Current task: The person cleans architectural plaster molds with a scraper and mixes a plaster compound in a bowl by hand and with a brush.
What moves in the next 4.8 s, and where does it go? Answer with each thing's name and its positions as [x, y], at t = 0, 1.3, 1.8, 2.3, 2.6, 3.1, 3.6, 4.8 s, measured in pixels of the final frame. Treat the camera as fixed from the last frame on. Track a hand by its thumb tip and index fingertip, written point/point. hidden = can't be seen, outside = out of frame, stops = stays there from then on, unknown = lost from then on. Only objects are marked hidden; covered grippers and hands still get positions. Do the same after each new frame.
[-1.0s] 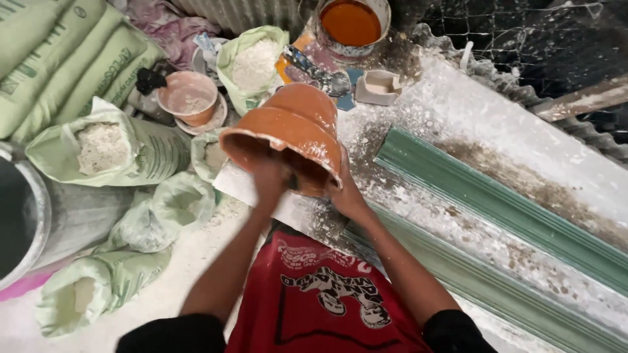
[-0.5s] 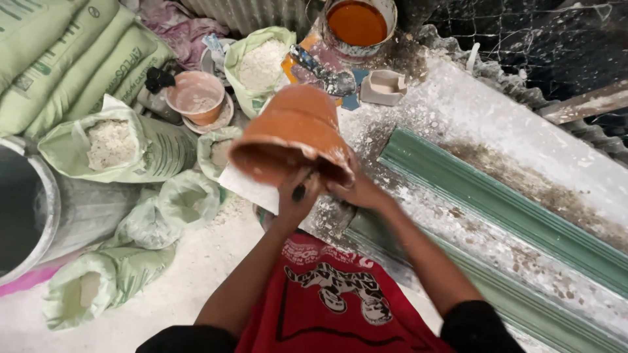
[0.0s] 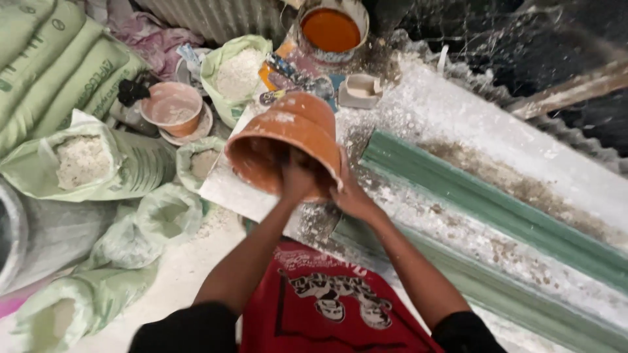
orange plastic bowl: [286, 147] [298, 142] [302, 140] [312, 164] [310, 170] [306, 180] [294, 177] [263, 185]
wooden-handled brush with yellow bristles: [299, 160] [297, 161] [305, 170] [296, 146] [293, 167] [310, 195] hidden [266, 158]
left hand: [308, 167]/[303, 174] [315, 174]/[310, 178] [340, 180]/[327, 190] [303, 153]/[296, 146] [326, 158]/[320, 158] [313, 173]/[305, 171] [316, 184]/[311, 179] [279, 158]/[278, 164]
right hand: [334, 182]/[343, 139] [339, 184]/[347, 142] [339, 172]/[342, 152] [351, 134]/[335, 111] [334, 143]/[317, 125] [304, 150]/[291, 139] [301, 137]/[288, 127] [309, 148]/[295, 133]

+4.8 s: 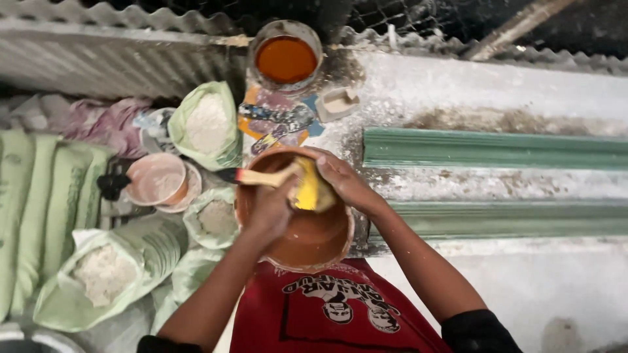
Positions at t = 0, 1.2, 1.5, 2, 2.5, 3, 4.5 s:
orange plastic bowl: [294, 209] [442, 317] outside outside outside outside outside
wooden-handled brush with yellow bristles: [285, 179] [268, 74] [268, 74] hidden hidden hidden hidden
left hand: [297, 177]/[298, 183] [310, 146]/[304, 141] [518, 330]/[511, 324] outside outside outside outside
right hand: [320, 158]/[301, 150] outside outside outside outside outside outside

